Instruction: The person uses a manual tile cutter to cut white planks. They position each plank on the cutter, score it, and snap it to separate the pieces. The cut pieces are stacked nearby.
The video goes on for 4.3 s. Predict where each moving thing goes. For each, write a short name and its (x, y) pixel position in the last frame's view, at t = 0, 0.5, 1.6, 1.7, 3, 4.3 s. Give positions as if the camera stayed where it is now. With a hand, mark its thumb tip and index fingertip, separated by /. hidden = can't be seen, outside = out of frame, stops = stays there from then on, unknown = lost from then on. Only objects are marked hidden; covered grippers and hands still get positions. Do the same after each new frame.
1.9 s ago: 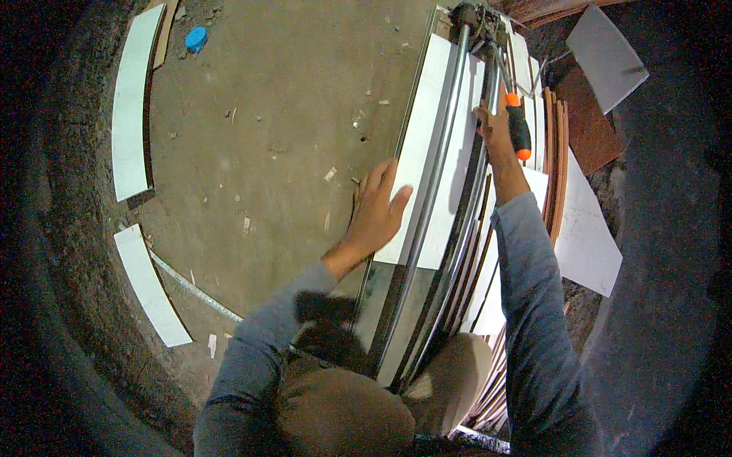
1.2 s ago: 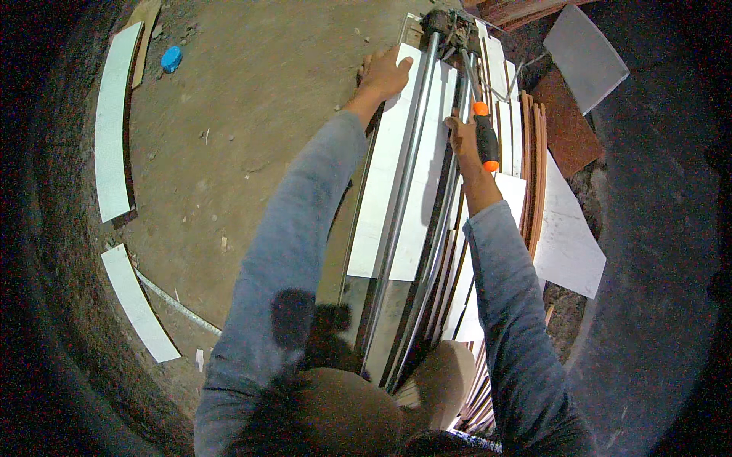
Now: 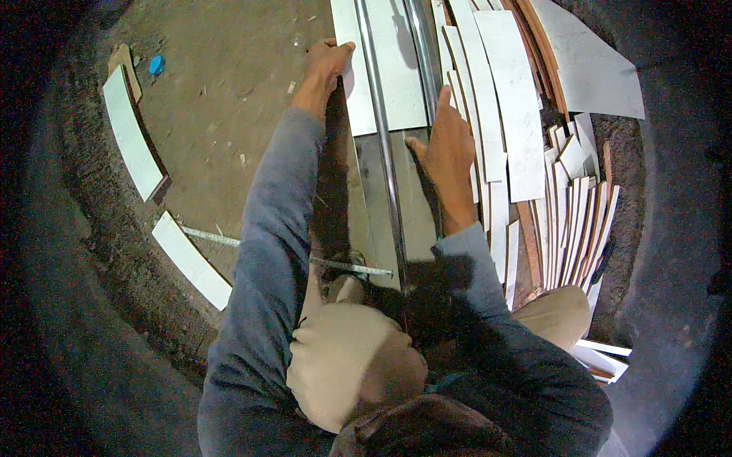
white tile plank: (380, 51) (379, 59) (378, 41) (378, 38) (383, 57) (359, 65)
tile cutter's orange and black sliding handle: hidden hidden outside outside (451, 236) (461, 237)
left hand: (355, 41)/(342, 48) (359, 43)/(349, 47) (368, 48)/(358, 46) (367, 46)/(358, 44) (357, 138)/(349, 122) (360, 130)/(354, 121)
right hand: (414, 141)/(451, 91) (416, 128)/(447, 87) outside outside (454, 242)/(443, 248) (458, 239)/(442, 227)

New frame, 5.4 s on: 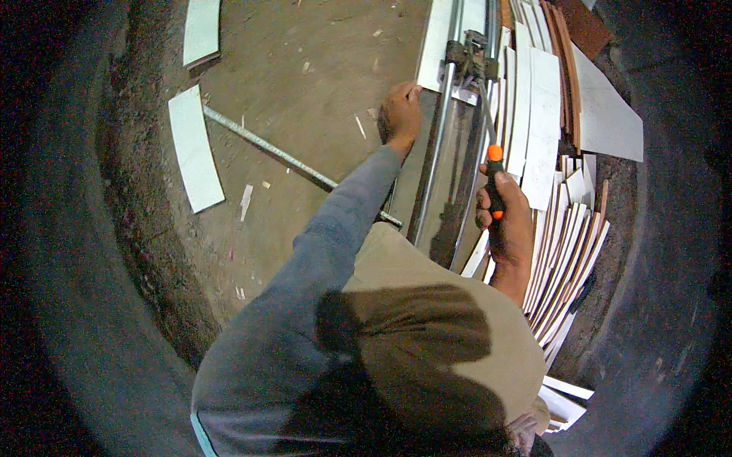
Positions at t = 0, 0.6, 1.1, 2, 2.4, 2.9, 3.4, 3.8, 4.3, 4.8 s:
white tile plank: (451, 30) (475, 7) (475, 7) (468, 32) (468, 34) (469, 32) (469, 34) (469, 34) (469, 32) (462, 33)
tile cutter's orange and black sliding handle: (496, 183) (495, 181) (472, 199) (457, 204) (457, 205) (459, 206) (460, 205) (459, 206) (456, 206) (470, 127)
left hand: (416, 89)/(414, 85) (492, 37)/(474, 32) (499, 38)/(488, 41) (426, 90)/(411, 61) (424, 91)/(411, 61) (425, 92)/(411, 61) (426, 92)/(412, 62) (427, 92)/(412, 62) (427, 93)/(411, 61) (422, 98)/(410, 66)
right hand: (501, 171)/(483, 171) (499, 173)/(480, 169) (465, 193)/(462, 201) (452, 201)/(450, 209) (454, 202)/(455, 208) (456, 203)/(460, 207) (457, 203)/(460, 207) (457, 204)/(460, 208) (452, 202)/(459, 200) (466, 119)/(470, 126)

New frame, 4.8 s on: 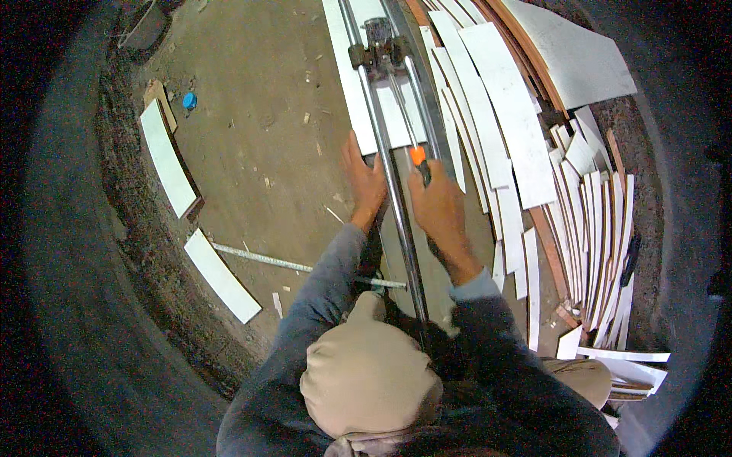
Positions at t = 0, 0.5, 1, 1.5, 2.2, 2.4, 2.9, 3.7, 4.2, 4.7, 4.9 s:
white tile plank: (372, 74) (368, 64) (369, 65) (370, 65) (370, 64) (370, 65) (371, 66) (361, 68) (362, 67) (355, 69) (354, 69)
tile cutter's orange and black sliding handle: (424, 173) (380, 24) (382, 3) outside outside outside (375, 1) (377, 6) outside stops
left hand: (379, 154)/(351, 132) (384, 159)/(353, 135) (388, 155)/(355, 134) (388, 156)/(357, 134) (386, 156)/(355, 134) (386, 154)/(355, 133) (386, 157)/(354, 134) (385, 154)/(353, 133) (386, 152)/(355, 132) (358, 126)/(350, 127) (348, 114)/(347, 120)
right hand: (414, 170)/(427, 169) (368, 20)/(383, 31) outside outside outside outside outside/(367, 3) outside/(367, 6) (428, 102)/(444, 94) (411, 150)/(440, 124) (414, 148)/(441, 124)

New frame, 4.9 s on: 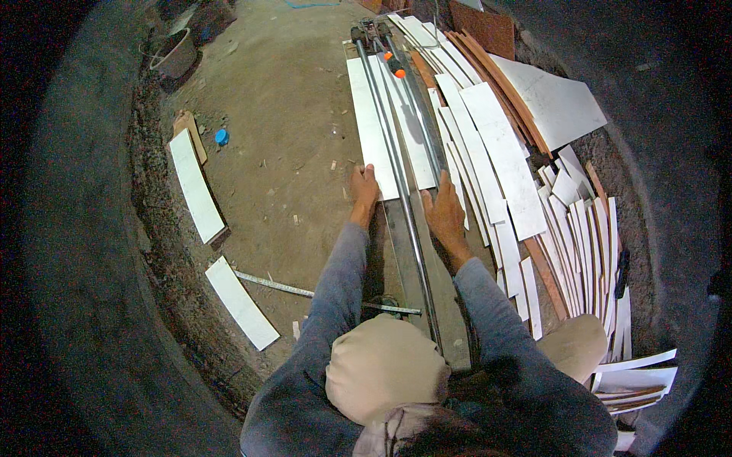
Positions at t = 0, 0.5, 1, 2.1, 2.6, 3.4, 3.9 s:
white tile plank: (374, 126) (299, 179) (198, 182) (195, 179) (192, 180) (193, 178) (193, 171)
left hand: (369, 165)/(367, 170) (280, 226)/(287, 230) (194, 216)/(198, 221) (209, 197)/(185, 202) (212, 193)/(187, 201) (215, 194)/(187, 203) (211, 210)/(180, 207)
right hand: (426, 192)/(448, 172) (434, 192)/(450, 172) (438, 191)/(451, 173) (439, 192)/(452, 174) (438, 192)/(452, 175) (438, 190)/(451, 173) (429, 195)/(439, 187)

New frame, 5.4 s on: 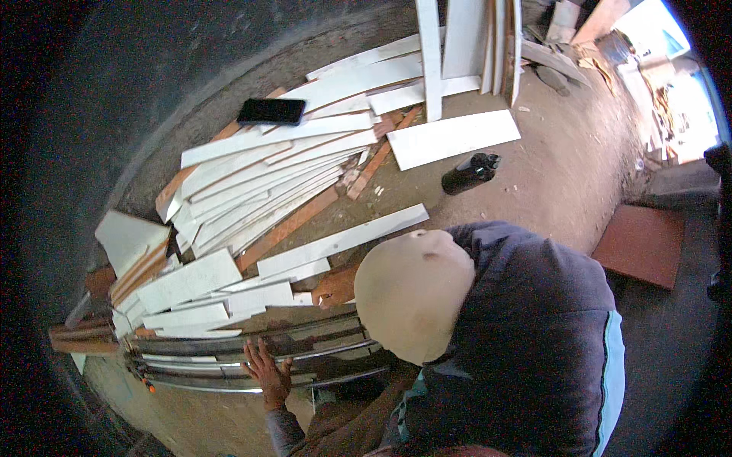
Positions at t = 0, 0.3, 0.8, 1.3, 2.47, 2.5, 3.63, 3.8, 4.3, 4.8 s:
narrow white tile offcut: (177, 358) (177, 358) (177, 358) (177, 358) (177, 358) (177, 358) (177, 358) (177, 358) (184, 357) (175, 343)
white tile plank with brown back: (516, 48) (516, 48) (516, 48) (513, 30) (541, 38) (539, 35) (226, 414) (244, 422) (253, 434) (250, 425)
left hand: (290, 358)/(259, 341) (284, 367)/(260, 348) (255, 366)/(241, 347) (245, 359)/(230, 339) (230, 340)/(220, 317) (229, 332)/(219, 308) (225, 430)/(222, 414) (242, 441)/(239, 426) (254, 449)/(250, 433) (249, 442)/(245, 427)
right hand: (368, 304)/(358, 299) (376, 265)/(364, 265) (478, 62)/(474, 68) (497, 25)/(513, 20) (553, 37)/(556, 31) (554, 30)/(556, 21) (213, 405)/(208, 396) (207, 369)/(211, 369) (220, 357)/(198, 348) (204, 337)/(191, 323)

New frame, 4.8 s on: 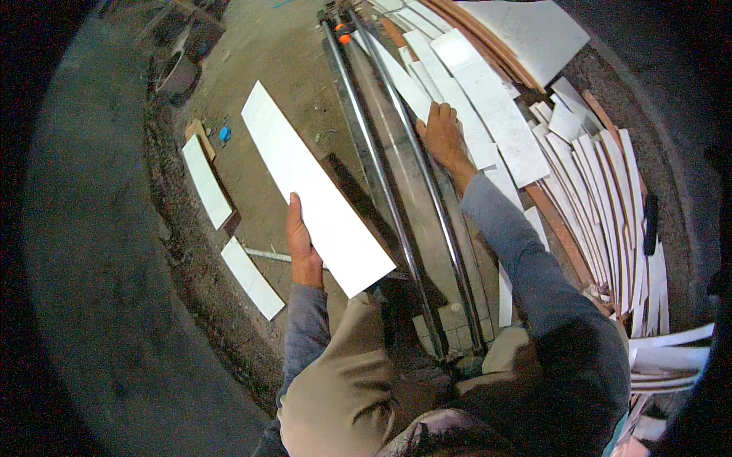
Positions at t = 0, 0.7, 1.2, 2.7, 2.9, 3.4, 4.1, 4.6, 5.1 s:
narrow white tile offcut: (400, 80) (424, 100) hidden hidden hidden hidden hidden hidden hidden
white tile plank with brown back: (313, 192) (335, 155) (315, 194) (343, 115) (342, 105) (346, 97) stops
left hand: (292, 195)/(312, 186) (305, 188)/(309, 181) (252, 158)/(228, 146) (336, 107)/(331, 99) (344, 98)/(337, 90) (349, 96)/(341, 88) (352, 116)/(350, 106) (370, 160)/(362, 150) (368, 160)/(363, 152)
right hand: (421, 124)/(436, 106) (411, 170)/(418, 124) (364, 186)/(381, 181) (403, 170)/(404, 155) (394, 167)/(410, 157) (397, 153)/(407, 151) (403, 150)/(406, 147) (399, 151)/(406, 135) (407, 162)/(407, 144)

